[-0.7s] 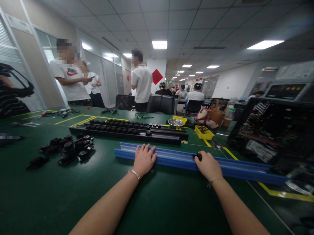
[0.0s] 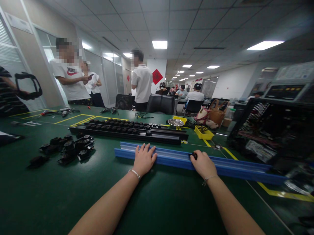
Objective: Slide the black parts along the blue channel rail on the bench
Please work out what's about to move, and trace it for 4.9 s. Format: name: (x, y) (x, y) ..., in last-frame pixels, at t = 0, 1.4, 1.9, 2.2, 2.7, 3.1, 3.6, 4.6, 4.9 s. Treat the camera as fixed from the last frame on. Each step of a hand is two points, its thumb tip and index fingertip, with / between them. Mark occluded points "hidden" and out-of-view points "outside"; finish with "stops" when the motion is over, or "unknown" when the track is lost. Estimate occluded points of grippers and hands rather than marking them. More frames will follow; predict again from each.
small black slider part: (194, 155) (190, 155) (186, 155) (181, 155) (174, 154) (174, 155) (169, 153) (162, 151) (161, 151)
left hand: (156, 154)/(155, 148) (156, 154)/(156, 147) (156, 154)/(156, 148) (156, 154)/(155, 148) (156, 154)/(155, 148) (155, 154)/(156, 149) (159, 157)/(161, 147) (166, 163)/(167, 153) (165, 163)/(165, 153)
right hand: (192, 155)/(193, 154) (187, 154)/(189, 150) (184, 155)/(186, 153) (181, 157)/(182, 152) (177, 159)/(178, 152) (177, 160)/(177, 155) (174, 160)/(173, 155) (174, 162)/(173, 154) (174, 163)/(175, 157)

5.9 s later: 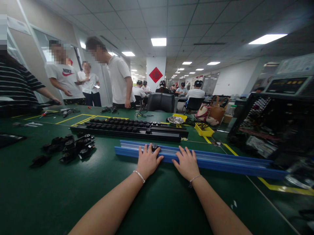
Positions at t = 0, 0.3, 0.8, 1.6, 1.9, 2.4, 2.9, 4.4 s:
small black slider part: (155, 148) (153, 148) (152, 147) (142, 146) (139, 145) (134, 144) (132, 143) (117, 142)
left hand: (163, 157)/(160, 148) (161, 156)/(158, 147) (159, 155)/(157, 147) (150, 150)/(147, 146) (146, 147)/(145, 147) (140, 146)/(140, 148) (137, 145)/(137, 147) (122, 141)/(121, 146)

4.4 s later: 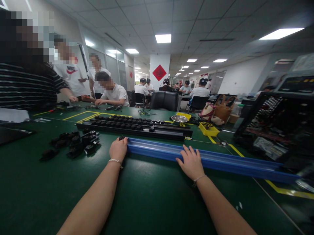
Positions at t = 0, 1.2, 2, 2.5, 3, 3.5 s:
blue channel rail: (193, 157) (184, 149) (182, 143) stops
black channel rail loaded with parts: (130, 130) (130, 130) (136, 127) (135, 126) (146, 128) (165, 149)
right hand: (178, 158)/(180, 155) (169, 149)/(167, 148) (178, 136)/(177, 136) (183, 133)/(183, 133) (212, 142)/(210, 142) (266, 170)/(265, 170)

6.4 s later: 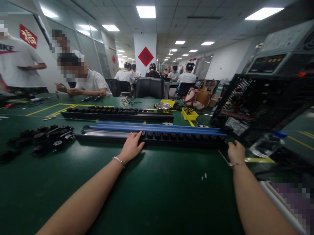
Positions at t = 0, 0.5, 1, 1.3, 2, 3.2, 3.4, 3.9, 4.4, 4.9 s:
black channel rail loaded with parts: (155, 140) (155, 140) (156, 140) (156, 140) (156, 140) (156, 140) (156, 140) (156, 140) (159, 139) (161, 139)
small black slider part with metal center: hidden hidden hidden (149, 135) (146, 136) (143, 136) (141, 135) (140, 135) (138, 134) (132, 134)
left hand: (143, 142)/(142, 131) (147, 147)/(150, 134) (151, 150)/(155, 136) (152, 148)/(155, 136) (150, 147)/(151, 135) (148, 146)/(147, 134) (147, 146)/(145, 134) (147, 145)/(144, 133) (146, 144)/(142, 132) (144, 143)/(136, 132)
right hand: (230, 143)/(233, 141) (228, 141)/(232, 141) (223, 140)/(234, 133) (178, 139)/(179, 127) (158, 142)/(160, 132) (161, 142)/(164, 133) (161, 141)/(164, 133) (161, 141)/(164, 133) (164, 141)/(166, 133) (165, 141)/(167, 134)

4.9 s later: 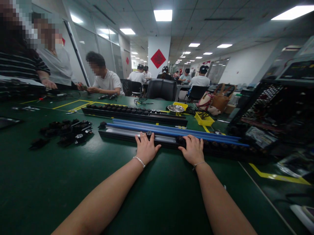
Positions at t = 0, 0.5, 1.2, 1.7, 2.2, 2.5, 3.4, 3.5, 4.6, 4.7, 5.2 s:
black channel rail loaded with parts: (177, 143) (177, 143) (177, 143) (177, 143) (177, 143) (177, 143) (177, 143) (177, 143) (185, 145) stops
small black slider part with metal center: (149, 134) (142, 133) (137, 133) (133, 132) (131, 131) (129, 131) (121, 130) stops
left hand: (160, 145)/(152, 133) (154, 139)/(145, 132) (148, 136)/(140, 131) (144, 134)/(137, 130) (141, 133)/(135, 129) (138, 132)/(133, 129) (130, 129)/(125, 128) stops
right hand: (181, 146)/(183, 138) (181, 146)/(183, 138) (180, 146)/(183, 138) (181, 146)/(184, 138) (181, 146)/(183, 138) (181, 146)/(184, 138) (182, 146)/(184, 138) (183, 146)/(185, 138) (190, 146)/(191, 139) (188, 145)/(190, 137) (179, 147)/(181, 146)

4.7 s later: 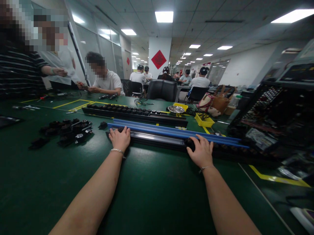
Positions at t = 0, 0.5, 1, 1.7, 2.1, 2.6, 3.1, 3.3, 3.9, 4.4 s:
small black slider part with metal center: (121, 129) (121, 130) (120, 130) (116, 129) (116, 129) (117, 129) (116, 129) (115, 129) (111, 127) (111, 127)
left hand: (128, 130)/(126, 128) (129, 130)/(126, 127) (129, 130)/(125, 127) (123, 130)/(122, 127) (123, 130)/(121, 127) (124, 130)/(122, 127) (123, 130)/(121, 127) (121, 130)/(120, 126) (117, 129)/(117, 126) (114, 128)/(116, 126)
right hand: (189, 146)/(190, 138) (180, 148)/(181, 146) (182, 148)/(183, 147) stops

